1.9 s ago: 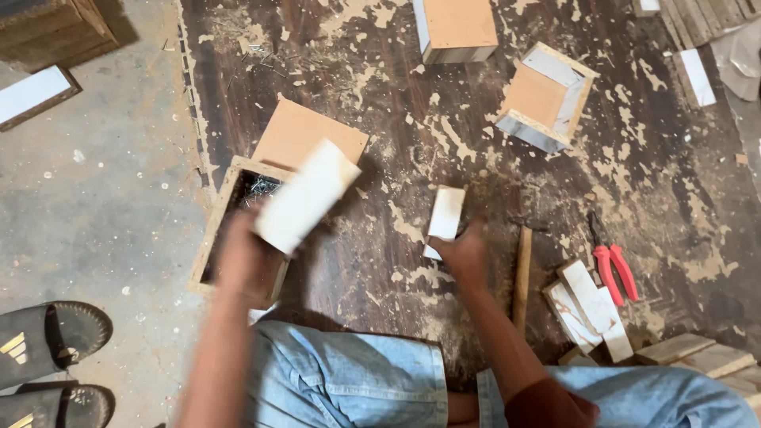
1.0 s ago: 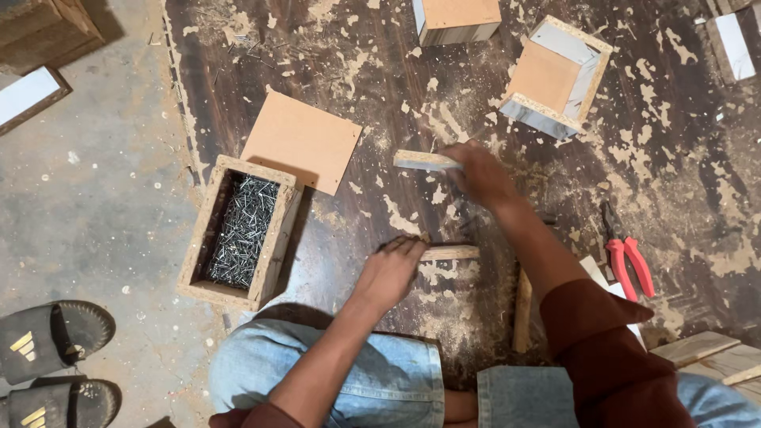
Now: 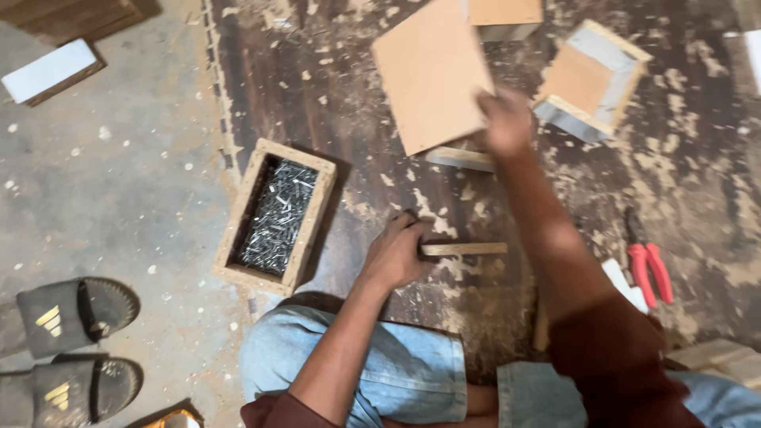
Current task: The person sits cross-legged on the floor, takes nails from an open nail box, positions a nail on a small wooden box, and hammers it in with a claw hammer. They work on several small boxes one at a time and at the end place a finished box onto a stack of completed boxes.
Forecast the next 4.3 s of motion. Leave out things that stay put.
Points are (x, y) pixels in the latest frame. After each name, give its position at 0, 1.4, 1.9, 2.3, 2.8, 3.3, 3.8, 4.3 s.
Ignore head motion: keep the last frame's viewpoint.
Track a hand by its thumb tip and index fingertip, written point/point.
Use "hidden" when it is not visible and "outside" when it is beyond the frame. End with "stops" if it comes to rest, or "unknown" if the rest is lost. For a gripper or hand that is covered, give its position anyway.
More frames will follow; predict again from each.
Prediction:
tan rectangular board: (433, 76) (471, 187) (466, 185) (468, 184) (468, 185) (471, 184) (466, 180) (464, 179)
white laminated wood strip: (464, 248) hidden hidden hidden hidden (459, 233) (454, 228) (454, 227)
left hand: (427, 263)/(429, 225) (426, 237)/(428, 224) (418, 232)/(424, 224) (418, 234)/(422, 220) (417, 236)/(420, 228) (425, 235)/(425, 225) (277, 197)/(278, 184) (280, 181)/(280, 171)
right hand: (481, 95)/(473, 104) (498, 244)/(495, 228) (494, 238)/(490, 229) (494, 238)/(490, 229) (499, 238)/(492, 230) (499, 238)/(494, 229) (499, 231)/(495, 230) (496, 228)/(494, 229)

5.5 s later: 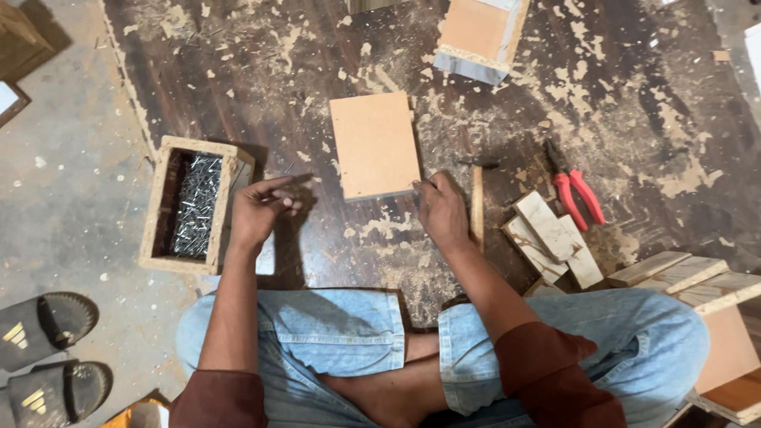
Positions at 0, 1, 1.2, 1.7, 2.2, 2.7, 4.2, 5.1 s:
white laminated wood strip: (380, 196) (382, 196) (399, 193) hidden hidden hidden hidden (383, 193)
wooden-handled claw hammer: (478, 207) (478, 207) (478, 207) (478, 207) (478, 209) (468, 221) (440, 226) (441, 221)
left hand: (290, 199)/(292, 177) (340, 197)/(346, 189) (374, 189)/(384, 184) (402, 185)/(410, 180) (410, 186)/(418, 181) (412, 186)/(414, 164) (403, 195)/(406, 146) (199, 196)/(201, 191)
right hand: (423, 191)/(418, 184) (423, 195)/(416, 183) (421, 193)/(416, 183) (423, 193)/(419, 183) (468, 215)/(478, 207) (457, 253)/(451, 250) (442, 262)/(450, 266) (434, 249)/(435, 254)

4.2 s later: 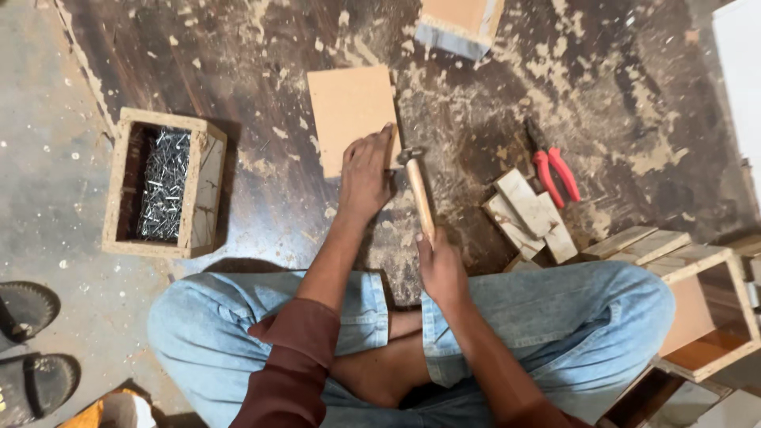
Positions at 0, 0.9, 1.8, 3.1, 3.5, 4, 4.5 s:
wooden-handled claw hammer: (421, 204) (419, 203) (411, 208) (358, 209) (363, 197) (353, 213) (421, 171)
left hand: (384, 174)/(386, 122) (165, 174)/(168, 169) (317, 171)/(318, 159) (332, 173)/(324, 148) (331, 177)/(315, 143) (329, 176)/(314, 143) (340, 172)/(313, 140)
right hand: (423, 241)/(430, 244) (415, 227)/(416, 233) (405, 235)/(408, 233) (387, 239)/(394, 227) (399, 233)/(399, 232) (390, 237)/(400, 230) (441, 203)/(448, 207)

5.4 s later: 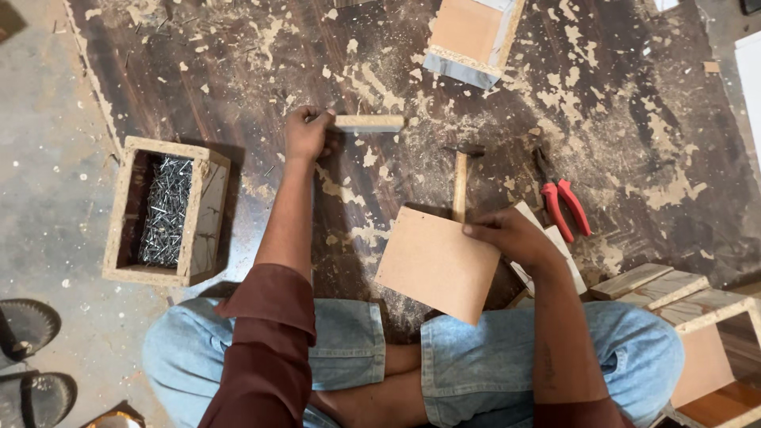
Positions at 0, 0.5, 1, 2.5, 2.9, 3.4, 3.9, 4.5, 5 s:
tan rectangular board: (438, 264) (415, 140) (366, 163) (368, 158) (369, 155) (371, 153) (370, 154) stops
white laminated wood strip: (369, 122) (370, 206) (375, 216) (379, 210) (377, 207) (376, 206) (375, 206) (370, 210) hidden
left hand: (330, 108)/(320, 100) (338, 219)/(345, 202) (341, 220)/(330, 194) (336, 216)/(342, 207) (340, 213)/(341, 201) (186, 182)/(179, 175) (195, 180)/(195, 176) (279, 201)/(282, 187) (400, 205)/(409, 196)
right hand: (475, 224)/(471, 227) (444, 181)/(443, 165) (403, 192)/(402, 165) (417, 205)/(412, 198) (414, 207)/(409, 196) (417, 204)/(413, 197) (415, 204)/(413, 198) (413, 210)/(410, 201) (415, 212)/(412, 204)

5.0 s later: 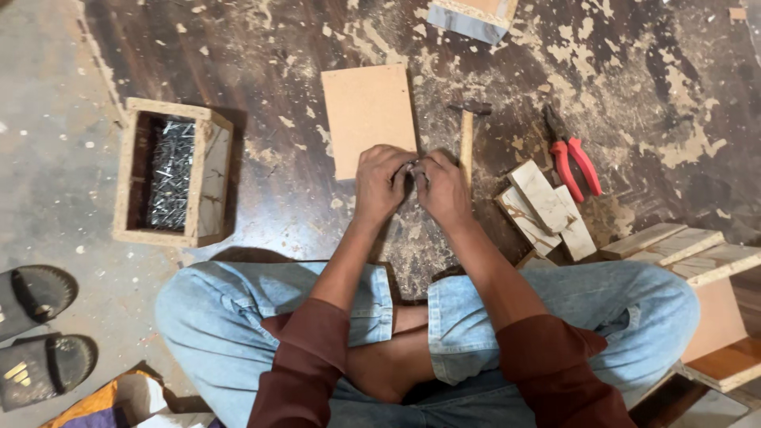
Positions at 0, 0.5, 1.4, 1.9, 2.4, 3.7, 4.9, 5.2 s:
wooden-handled claw hammer: (466, 152) (466, 152) (466, 152) (466, 152) (466, 152) (434, 209) (456, 201) (437, 199)
left hand: (405, 166)/(414, 157) (378, 158)/(391, 143) (358, 190)/(339, 181) (385, 167)/(393, 152) (407, 170)/(411, 163) (408, 171)/(409, 141) (311, 143)/(299, 116) (277, 125)/(269, 120)
right hand: (421, 174)/(418, 166) (416, 171)/(412, 163) (424, 179)/(416, 163) (421, 171)/(416, 165) (420, 172)/(419, 167) (438, 237)/(439, 238) (446, 223)/(439, 229) (429, 238)/(427, 217)

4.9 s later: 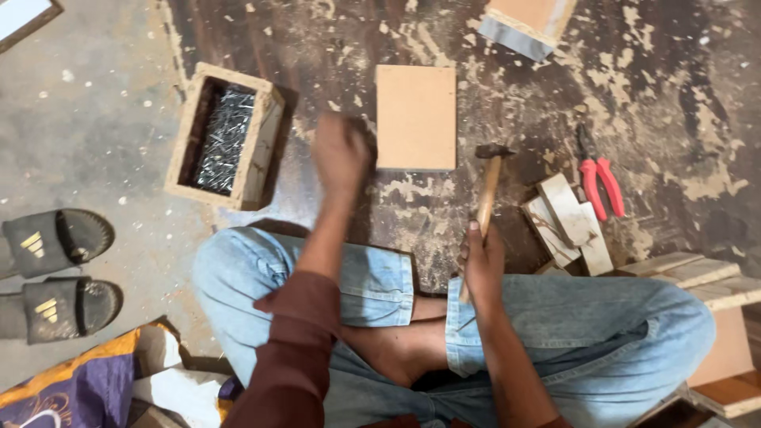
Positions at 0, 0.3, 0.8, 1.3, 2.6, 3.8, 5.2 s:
white laminated wood strip: (415, 170) (415, 170) (415, 170) (415, 169) (414, 170) (413, 169) (401, 177)
wooden-handled claw hammer: (486, 204) (475, 197) (448, 206) (437, 203) (436, 202) (438, 195) (485, 164)
white marble-patterned wood strip: (565, 209) (565, 209) (565, 209) (565, 209) (565, 209) (565, 209) (407, 150)
white marble-patterned wood strip: (549, 232) (549, 232) (549, 232) (549, 232) (549, 232) (549, 232) (525, 164)
left hand: (356, 132)/(350, 106) (325, 112)/(319, 106) (370, 157)/(382, 141) (389, 160)/(392, 151) (384, 164)/(386, 150) (377, 163)/(375, 135) (365, 156)/(335, 120)
right hand: (472, 225)/(464, 231) (459, 234)/(458, 215) (436, 250)/(442, 236) (438, 242)/(434, 239) (438, 239)/(438, 247) (436, 232)/(443, 229) (541, 184)/(543, 133)

